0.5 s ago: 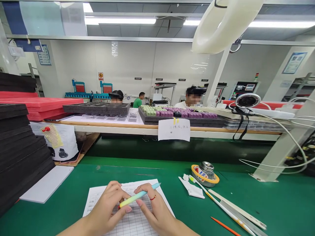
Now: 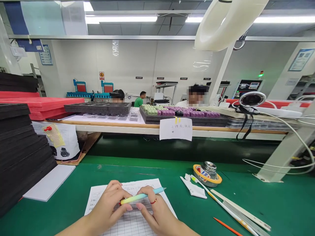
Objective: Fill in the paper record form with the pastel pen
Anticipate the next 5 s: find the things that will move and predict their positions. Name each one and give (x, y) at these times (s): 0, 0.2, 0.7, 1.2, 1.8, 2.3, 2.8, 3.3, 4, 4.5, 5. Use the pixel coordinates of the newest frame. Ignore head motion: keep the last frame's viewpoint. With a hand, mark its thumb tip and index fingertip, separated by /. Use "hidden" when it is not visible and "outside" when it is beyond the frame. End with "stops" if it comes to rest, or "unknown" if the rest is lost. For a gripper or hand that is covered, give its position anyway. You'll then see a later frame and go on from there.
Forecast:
pastel blue-green-yellow pen: (142, 196) (142, 197) (142, 197) (142, 197) (142, 198) (142, 198) (142, 198) (143, 197) (150, 192) (145, 193) (145, 189)
left hand: (131, 204)/(132, 204) (131, 204)/(133, 205) (132, 207)/(133, 204) (133, 207)/(134, 205) (133, 209)/(132, 207) (133, 210)/(132, 207) (133, 213)/(133, 208) (135, 215)/(132, 209) (133, 207)/(134, 205) unknown
right hand: (140, 203)/(138, 197) (139, 204)/(137, 198) (139, 205)/(137, 199) (138, 205)/(137, 200) (138, 207)/(136, 203) (137, 208)/(135, 203) (137, 208)/(134, 199) (137, 208)/(134, 195) (135, 195)/(144, 193) (135, 201)/(136, 189) (138, 203)/(137, 188)

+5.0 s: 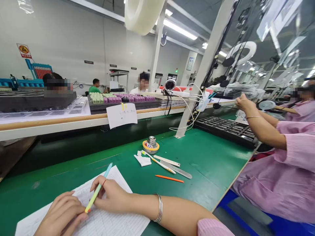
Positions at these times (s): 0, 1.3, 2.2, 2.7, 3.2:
pastel blue-green-yellow pen: (99, 187) (118, 166) (141, 157) stops
white paper record form: (86, 216) (87, 235) (109, 214) (111, 187) (98, 205)
left hand: (87, 217)/(86, 214) (77, 201)/(82, 187) unknown
right hand: (95, 205)/(92, 190) (121, 168)/(117, 170) (112, 171)/(117, 168) (106, 182)/(118, 185) (107, 184)/(125, 186)

